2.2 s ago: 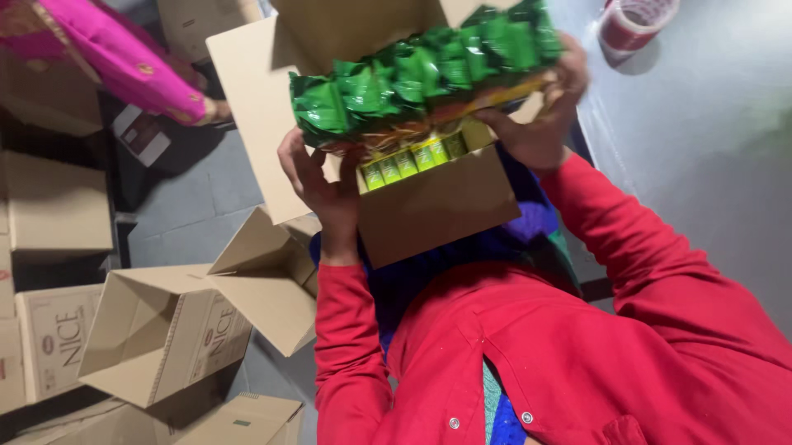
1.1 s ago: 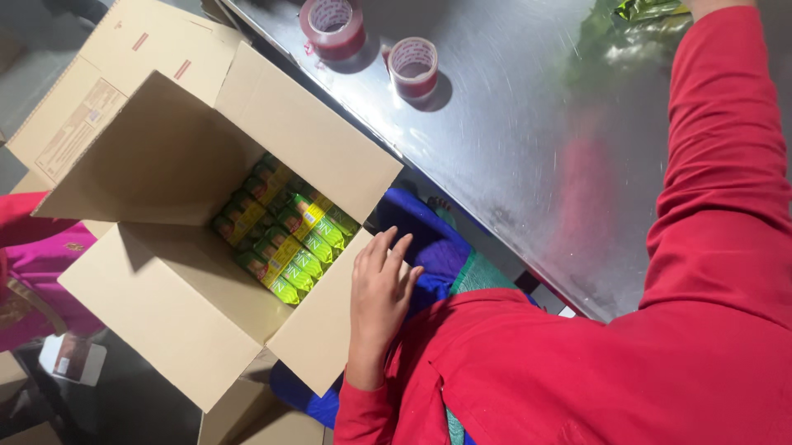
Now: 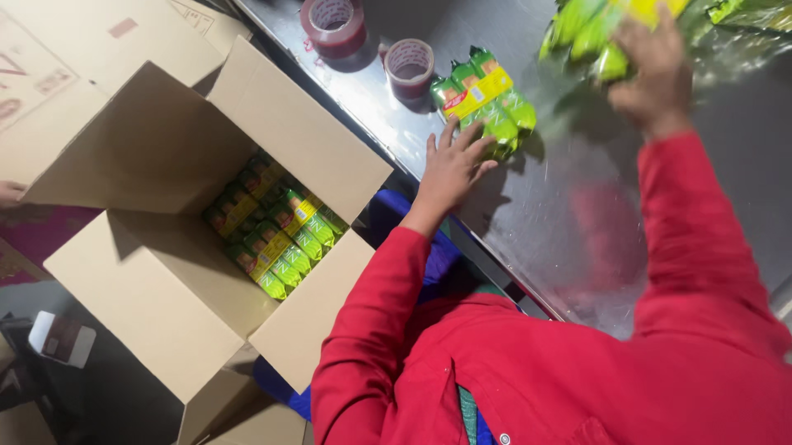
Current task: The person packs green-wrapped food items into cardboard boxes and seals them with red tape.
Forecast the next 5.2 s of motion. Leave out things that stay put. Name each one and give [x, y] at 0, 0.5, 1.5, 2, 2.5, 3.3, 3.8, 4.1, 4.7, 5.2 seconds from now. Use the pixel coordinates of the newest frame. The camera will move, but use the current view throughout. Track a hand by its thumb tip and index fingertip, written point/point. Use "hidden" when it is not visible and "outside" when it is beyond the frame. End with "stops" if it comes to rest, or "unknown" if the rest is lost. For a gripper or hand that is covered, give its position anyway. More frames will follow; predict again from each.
green biscuit bundle with yellow band: [483, 101] [475, 145] [210, 218] stops
green biscuit bundle with yellow band: [606, 25] [550, 120] [248, 179] stops
green biscuit bundle with yellow band: hidden hidden hidden hidden hidden hidden hidden hidden [545, 76] [501, 155]
left hand: [495, 165]/[492, 140] [463, 161]/[445, 154] [176, 274]/[90, 273] [225, 281]/[207, 272] [300, 244]/[291, 237] [303, 249]/[303, 250] [292, 266]/[285, 262] [292, 266]/[285, 254] [361, 232]/[352, 209] [484, 179]/[453, 137]
right hand: [608, 79]/[618, 44] [545, 133]/[577, 84] [264, 195]/[224, 164] [281, 239]/[281, 212] [271, 197]/[261, 184] [237, 257]/[219, 240] [221, 256]/[207, 236] [372, 120]/[370, 79] [554, 119]/[573, 67] [622, 133]/[624, 110]

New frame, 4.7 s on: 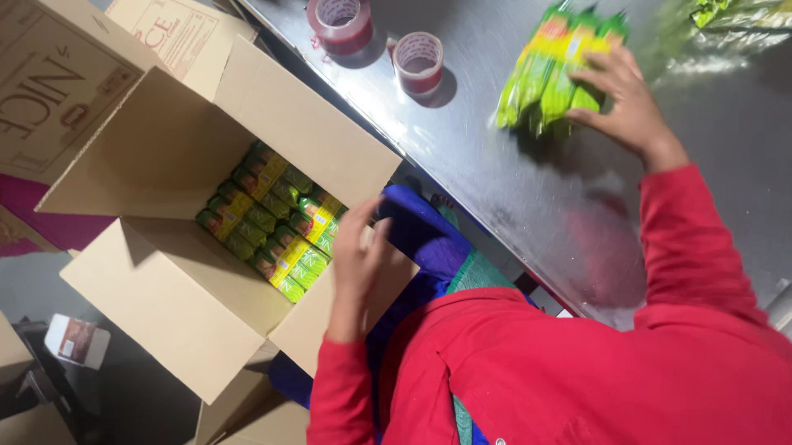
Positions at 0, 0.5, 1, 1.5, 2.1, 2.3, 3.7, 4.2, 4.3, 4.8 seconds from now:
green biscuit bundle with yellow band: [559, 68] [519, 147] [501, 157] [252, 216] [243, 278] [252, 265] [293, 274] [287, 282] [285, 281] [271, 279]
green biscuit bundle with yellow band: hidden [619, 125] [582, 148] [401, 108] [301, 234] stops
left hand: [384, 224]/[375, 200] [501, 170]/[470, 130] [485, 178]/[472, 155] [267, 255]/[196, 258] [248, 265]/[210, 240] [247, 274]/[230, 240] [302, 248]/[271, 224] [295, 248]/[264, 225] [291, 251]/[259, 228] [360, 196]/[332, 167]
right hand: [568, 111]/[587, 59] [637, 123]/[639, 100] [594, 144]/[607, 129] [407, 166]/[454, 97] [317, 233]/[305, 213] [317, 233]/[310, 219] [645, 58]/[681, 0] [568, 139]/[535, 110] [626, 68]/[601, 42] [655, 66]/[637, 57]

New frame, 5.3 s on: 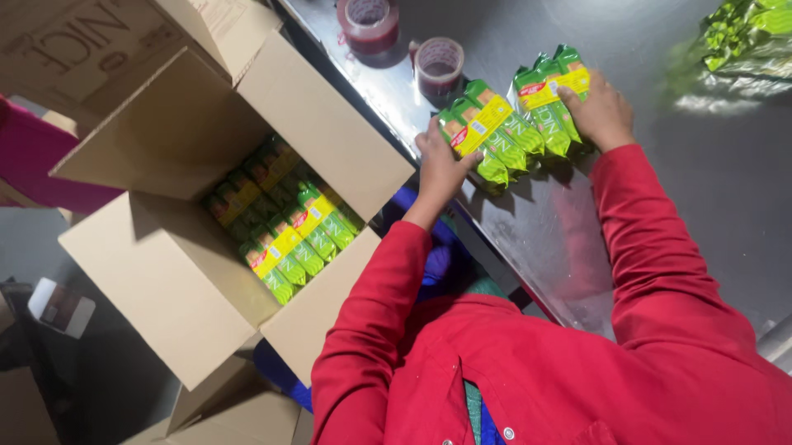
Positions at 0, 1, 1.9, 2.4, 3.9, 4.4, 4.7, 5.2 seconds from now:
green biscuit bundle with yellow band: [486, 132] [200, 209] [209, 198] stops
green biscuit bundle with yellow band: [554, 99] [247, 157] [253, 161] stops
row of green biscuit packs: hidden hidden hidden hidden [549, 142] [280, 145] [273, 237] [273, 237]
left hand: [477, 152]/[431, 111] [188, 231]/[124, 208] [276, 241]/[259, 235] [275, 243]/[252, 230] [476, 200]/[458, 152] [190, 286]/[122, 300] [213, 316]/[168, 293] [483, 238]/[491, 209]
right hand: [559, 87]/[585, 68] [269, 162]/[249, 118] [448, 59]/[451, 10] unknown

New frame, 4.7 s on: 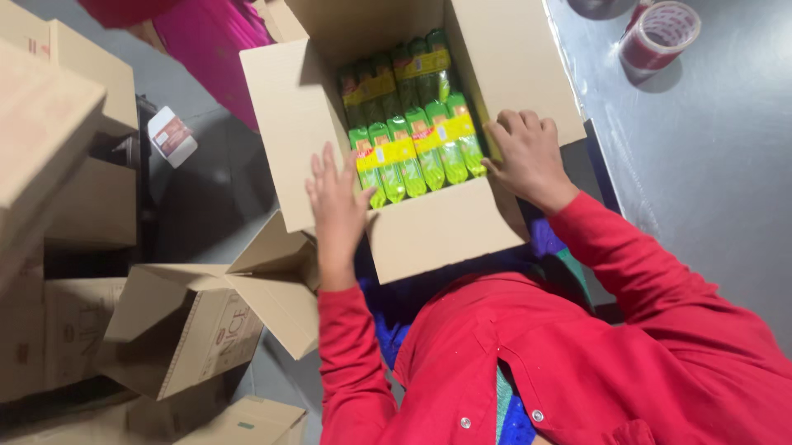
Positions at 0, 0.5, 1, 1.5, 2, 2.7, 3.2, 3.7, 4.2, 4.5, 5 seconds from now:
green biscuit bundle with yellow band: hidden hidden outside outside [744, 227] [750, 220] [676, 92] [355, 72] [364, 73] [368, 77] [375, 74]
green biscuit bundle with yellow band: hidden hidden outside outside outside outside outside [418, 51] [429, 58] [432, 59] [428, 66]
left hand: [374, 192]/[355, 153] [675, 254]/[709, 229] [754, 248]/[781, 227] [755, 247]/[775, 230] [753, 184]/[758, 167] [711, 219]/[697, 195] [578, 142]/[565, 87] [357, 94]/[316, 54] [397, 109]/[384, 121] [401, 104]/[385, 101] [401, 99]/[384, 66]
right hand: [486, 160]/[490, 125] [768, 179]/outside outside outside outside outside [775, 177]/outside [435, 74]/[437, 20] [419, 114]/[428, 117] [424, 106]/[429, 115] [436, 170]/[437, 154]

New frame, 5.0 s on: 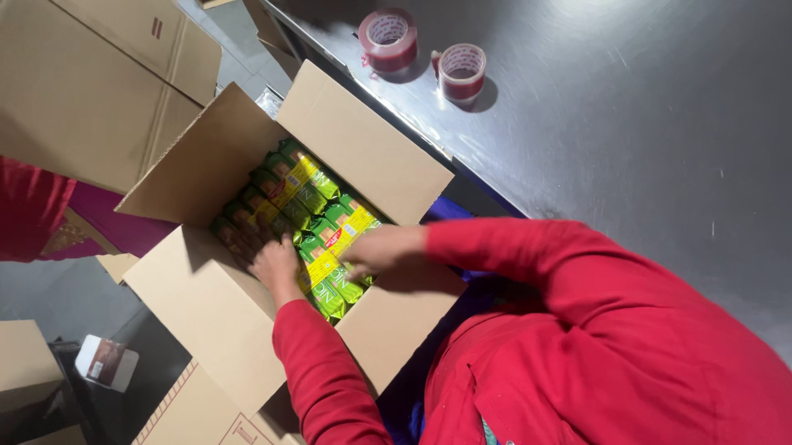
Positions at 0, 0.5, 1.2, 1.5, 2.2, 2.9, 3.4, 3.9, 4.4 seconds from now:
left hand: [288, 227]/[256, 211] [347, 243]/[354, 236] outside outside/[642, 443] outside/[639, 440] [306, 333]/[326, 276] [319, 207]/[303, 206] [273, 232]/[272, 247] [263, 229]/[263, 249]
right hand: [349, 279]/[344, 261] [359, 302]/[362, 287] [367, 306]/[363, 294] [367, 308]/[361, 294] [366, 308]/[361, 294] [358, 305]/[354, 291] [358, 301]/[357, 282] [360, 294]/[367, 277] [363, 299]/[371, 281]

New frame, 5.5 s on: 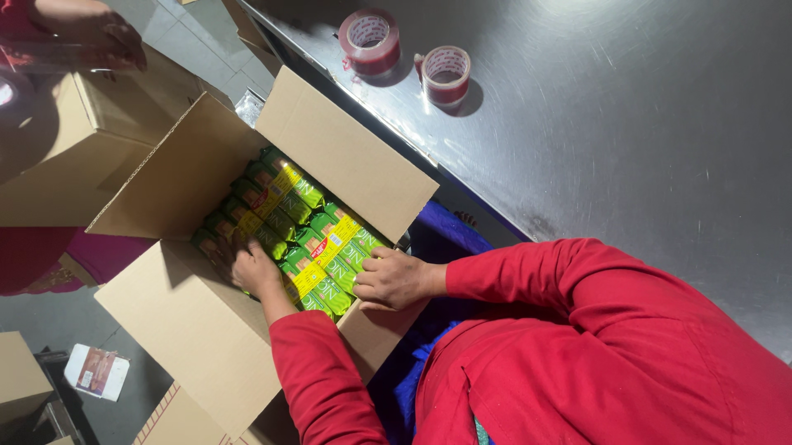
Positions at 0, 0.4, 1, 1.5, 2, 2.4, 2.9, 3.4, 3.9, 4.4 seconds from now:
left hand: [253, 237]/[254, 259] [253, 236]/[255, 259] [251, 235]/[255, 258] [252, 235]/[254, 259] [252, 234]/[253, 257] [251, 239]/[235, 229] stops

